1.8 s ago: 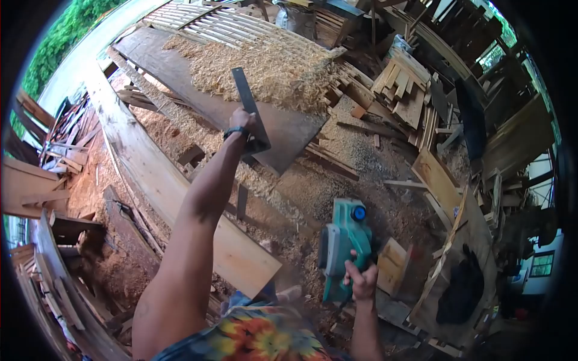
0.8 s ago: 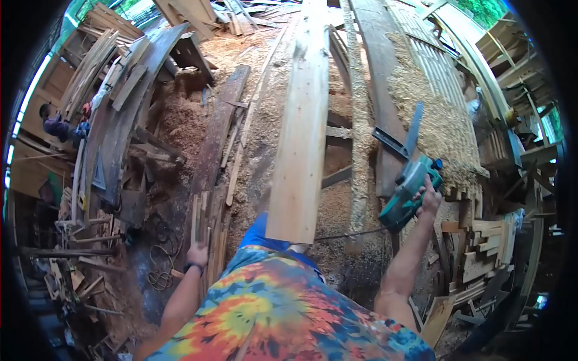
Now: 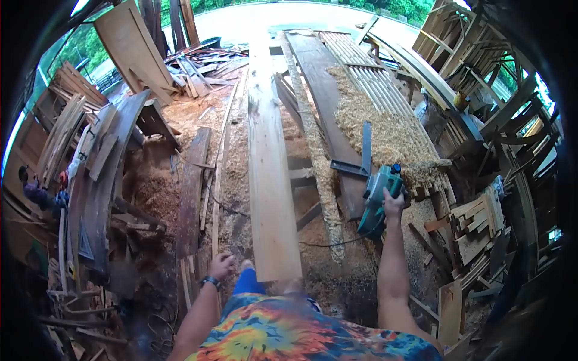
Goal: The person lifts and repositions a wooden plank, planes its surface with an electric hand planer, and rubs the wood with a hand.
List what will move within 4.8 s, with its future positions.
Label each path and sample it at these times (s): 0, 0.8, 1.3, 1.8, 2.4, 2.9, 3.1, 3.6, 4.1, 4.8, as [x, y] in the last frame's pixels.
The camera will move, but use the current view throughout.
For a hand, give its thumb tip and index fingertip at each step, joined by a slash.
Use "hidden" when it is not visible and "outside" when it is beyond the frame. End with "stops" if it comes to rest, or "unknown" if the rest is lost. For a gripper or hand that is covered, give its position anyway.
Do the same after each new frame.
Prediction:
wide pale wooden plank: [268, 149] [266, 143] [264, 141] [267, 138] [274, 97] [273, 92] [274, 87] [273, 143] [260, 156] [262, 168]
left hand: [232, 255]/[231, 255] [272, 261]/[276, 266] [269, 270]/[252, 259] [284, 259]/[236, 219] [285, 211]/[203, 127] [281, 201]/[195, 118] [282, 208]/[198, 109] [252, 226]/[239, 195] [258, 252]/[250, 241] [259, 251]/[255, 249]
right hand: [386, 189]/[394, 188] [296, 249]/[296, 259] [290, 242]/[279, 249] [271, 236]/[254, 222] [305, 201]/[259, 185] [298, 195]/[254, 183] [295, 189]/[254, 179] [292, 235]/[267, 231] [278, 252]/[288, 247] [320, 276]/[326, 271]

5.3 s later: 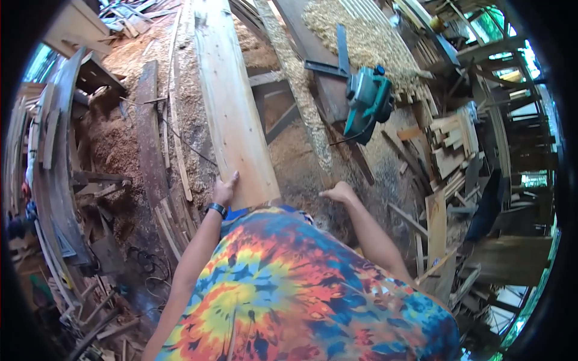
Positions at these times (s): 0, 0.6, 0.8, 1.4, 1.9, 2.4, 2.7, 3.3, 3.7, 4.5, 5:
wide pale wooden plank: [228, 90] [226, 72] [225, 69] [225, 70] [219, 46] stops
long narrow wooden strip: [296, 77] [281, 54] [276, 62] [284, 60] [274, 55] [228, 36] [208, 30] [196, 17] [206, 18] [202, 37] [219, 74]
left hand: [237, 171]/[231, 173] [236, 170]/[229, 170] [237, 168]/[230, 169] [239, 171]/[232, 173] [252, 160]/[228, 142] [278, 101]/[272, 114] [243, 92]/[260, 101] [230, 64]/[250, 68] [235, 51]/[234, 59] [206, 208]/[204, 211] [204, 202]/[206, 207]
right hand: [321, 195]/[336, 193] [317, 177]/[332, 154] [302, 189]/[303, 172] [315, 184]/[310, 184] [317, 198]/[332, 178] [290, 240]/[304, 229] [265, 230]/[272, 224] [251, 195]/[266, 188] [259, 151]/[266, 145] [262, 153]/[272, 148] [259, 150]/[272, 147]

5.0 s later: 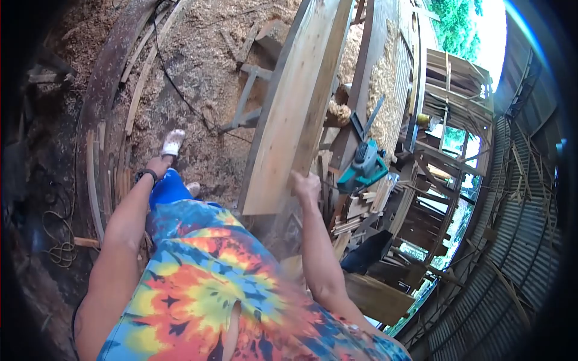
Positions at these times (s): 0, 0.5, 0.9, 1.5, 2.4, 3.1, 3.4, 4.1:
long narrow wooden strip: [322, 86] [317, 103] [322, 84] [321, 78] [318, 41] [319, 78] [314, 82] [309, 75]
left hand: [169, 162]/[164, 166] [157, 201]/[153, 203] [171, 229]/[154, 216] [159, 230]/[145, 222] [156, 225]/[145, 219] [157, 225]/[147, 221] [158, 228]/[147, 223] [159, 231]/[148, 224]
right hand: [293, 170]/[298, 170] [286, 200]/[292, 197] [294, 198]/[304, 192] [289, 196]/[301, 193] [299, 158]/[310, 157] [304, 139]/[316, 140] [302, 138]/[315, 140] [288, 178]/[298, 176]

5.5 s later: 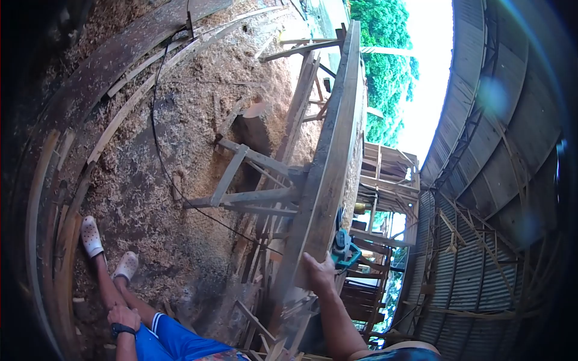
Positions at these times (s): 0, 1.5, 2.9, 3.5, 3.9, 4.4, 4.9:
teal electric hand planer with cord: [344, 250] [344, 250] [342, 254] [334, 318] [328, 338] [320, 326] [324, 315]
long narrow wooden strip: [338, 162] [384, 230] [367, 229] [357, 239] stops
left hand: [134, 313]/[118, 307] [321, 254]/[314, 249] [294, 276]/[290, 281] [265, 335]/[277, 312] [219, 341]/[213, 334] [158, 329]/[148, 329] [181, 319]/[172, 318]
right hand: [305, 255]/[313, 247] [303, 305]/[288, 310] [350, 252]/[348, 247] [348, 314]/[336, 312] [343, 335]/[327, 333] [333, 336]/[313, 334] [336, 323]/[319, 322]

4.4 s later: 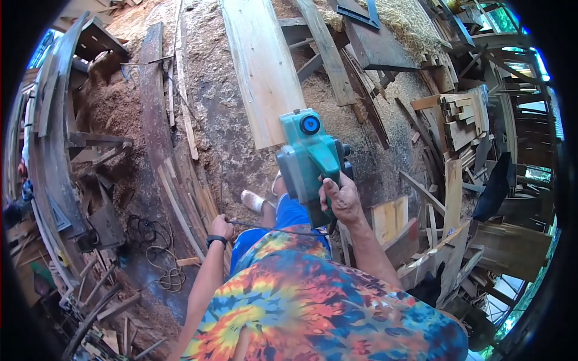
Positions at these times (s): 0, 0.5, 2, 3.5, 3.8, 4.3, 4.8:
teal electric hand planer with cord: [312, 164] [307, 146] [286, 68] outside outside outside outside
left hand: [234, 218]/[228, 221] [238, 202]/[233, 204] [253, 127]/[247, 136] [230, 14]/[220, 6] [232, 16]/[224, 7] [233, 18]/[219, 10] [232, 18]/[219, 10]
right hand: [327, 178]/[320, 180] [323, 154]/[317, 159] [294, 53]/[298, 72] outside outside outside outside

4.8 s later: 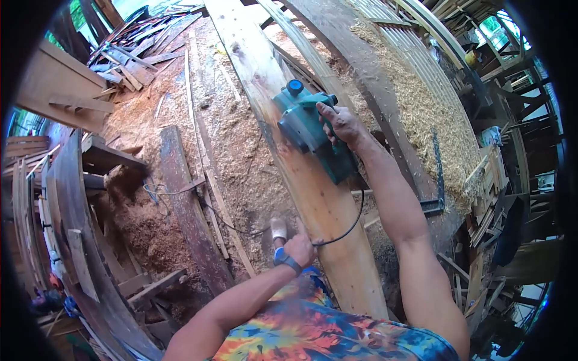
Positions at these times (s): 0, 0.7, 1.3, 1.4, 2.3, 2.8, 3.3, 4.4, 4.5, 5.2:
teal electric hand planer with cord: [313, 130] [288, 78] [273, 54] [271, 50] [241, 13] [234, 5] outside outside outside outside
left hand: [319, 239]/[294, 217] [268, 135]/[253, 129] [266, 118]/[252, 113] [266, 116]/[252, 111] [242, 68]/[237, 65] [244, 73]/[233, 73] [246, 75]/[236, 81] [200, 42]/[201, 46] [198, 38]/[199, 42] [185, 13]/[186, 15]
right hand: [318, 104]/[323, 121] [286, 58]/[292, 74] [271, 35]/[277, 50] [268, 32]/[275, 47] [243, 2]/[247, 12] outside/[239, 3] outside outside outside outside

